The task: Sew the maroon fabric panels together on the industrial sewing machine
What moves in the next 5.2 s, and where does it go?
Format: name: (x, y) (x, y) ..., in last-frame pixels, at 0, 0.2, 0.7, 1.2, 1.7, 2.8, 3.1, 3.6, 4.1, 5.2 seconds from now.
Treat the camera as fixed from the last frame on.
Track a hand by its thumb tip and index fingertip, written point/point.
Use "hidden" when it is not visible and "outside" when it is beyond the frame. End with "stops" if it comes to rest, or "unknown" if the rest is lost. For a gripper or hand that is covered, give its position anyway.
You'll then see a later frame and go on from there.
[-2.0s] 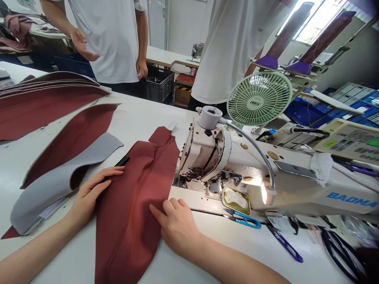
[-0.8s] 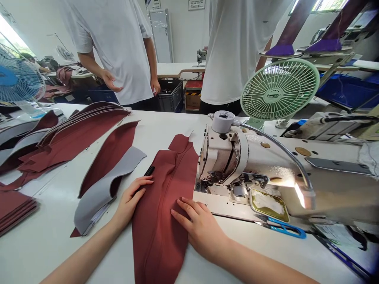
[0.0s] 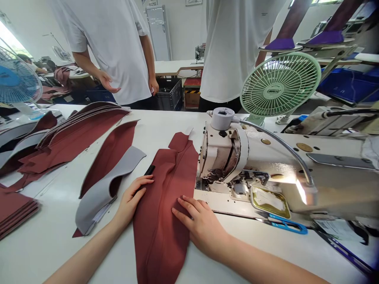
seamed maroon panel with black tab: (163, 205) (162, 205) (161, 206) (161, 207) (163, 210) (131, 269) outside (129, 275) outside (157, 266)
V-shaped maroon piece with gray backing: (108, 183) (108, 183) (108, 183) (108, 183) (108, 183) (108, 183) (108, 183) (107, 174) (134, 196) (143, 196)
left hand: (145, 187)/(152, 183) (145, 187)/(152, 184) (145, 187)/(152, 184) (145, 188)/(152, 183) (144, 186)/(150, 180) outside (102, 243)/(118, 241) (126, 164)/(130, 159) (175, 196)/(191, 185) (194, 202)/(203, 192)

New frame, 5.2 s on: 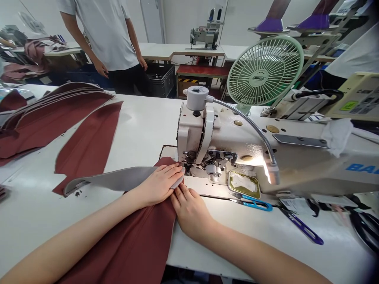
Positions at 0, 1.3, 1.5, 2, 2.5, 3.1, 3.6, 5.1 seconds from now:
seamed maroon panel with black tab: (133, 241) (132, 245) (131, 245) (130, 238) (125, 241) (120, 234) (112, 227) (115, 218)
V-shaped maroon piece with gray backing: (121, 178) (127, 176) (128, 175) (129, 171) (130, 171) (133, 166) (136, 159) (134, 156)
left hand: (175, 184)/(185, 175) (180, 182)/(187, 176) (181, 181)/(187, 176) (179, 182)/(184, 181) (180, 179)/(183, 179) (181, 175)/(182, 178) (180, 170)/(180, 173) (176, 166)/(183, 166)
right hand: (175, 207)/(172, 192) (183, 206)/(177, 190) (182, 205)/(177, 189) (188, 217)/(180, 207) (187, 213)/(177, 201) (177, 210)/(173, 190) (169, 202)/(171, 180) (203, 182)/(204, 178)

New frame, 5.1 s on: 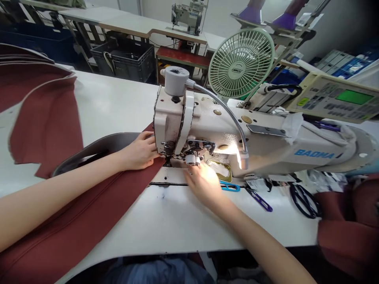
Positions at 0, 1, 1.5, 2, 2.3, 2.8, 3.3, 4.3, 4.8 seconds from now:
seamed maroon panel with black tab: (83, 217) (77, 249) (90, 235) (86, 234) (86, 236) (81, 236) (87, 229) (85, 239) (75, 228)
V-shaped maroon piece with gray backing: (104, 147) (91, 181) (94, 182) (93, 182) (92, 183) (91, 182) (98, 169) (108, 171) (108, 161)
left hand: (155, 156)/(164, 156) (147, 181)/(157, 173) (145, 181)/(156, 173) (146, 182)/(157, 174) (147, 182)/(157, 175) (146, 183)/(157, 176) (152, 174)/(163, 162) (160, 195)/(166, 175) (159, 184)/(165, 170)
right hand: (183, 170)/(184, 167) (167, 171)/(164, 171) (161, 174)/(159, 169) (161, 174)/(161, 172) (162, 175)/(161, 172) (164, 177)/(157, 173) (168, 170)/(162, 165) (171, 172)/(165, 171) (170, 171)/(166, 166)

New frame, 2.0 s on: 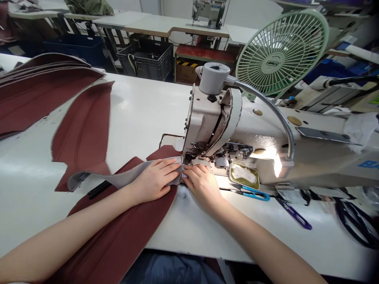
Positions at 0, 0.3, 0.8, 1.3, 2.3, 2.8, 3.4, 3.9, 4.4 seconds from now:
seamed maroon panel with black tab: (118, 225) (118, 226) (114, 226) (118, 220) (117, 230) (109, 218) (113, 208) (115, 206) (119, 195)
V-shaped maroon piece with gray backing: (123, 177) (123, 178) (122, 177) (127, 165) (136, 168) (136, 158) (141, 146) (141, 147) (151, 143)
left hand: (169, 181)/(180, 174) (170, 182)/(179, 176) (169, 182)/(179, 177) (174, 174)/(185, 163) (183, 196)/(188, 177) (181, 185)/(187, 172) (183, 174)/(186, 165) (185, 183)/(187, 167) (79, 142)/(98, 140)
right hand: (183, 175)/(183, 173) (184, 176)/(184, 173) (187, 178)/(180, 173) (191, 172)/(184, 166) (194, 175)/(188, 172) (192, 173)/(188, 167) (194, 169)/(190, 162) (195, 170)/(191, 163) (178, 187)/(166, 178)

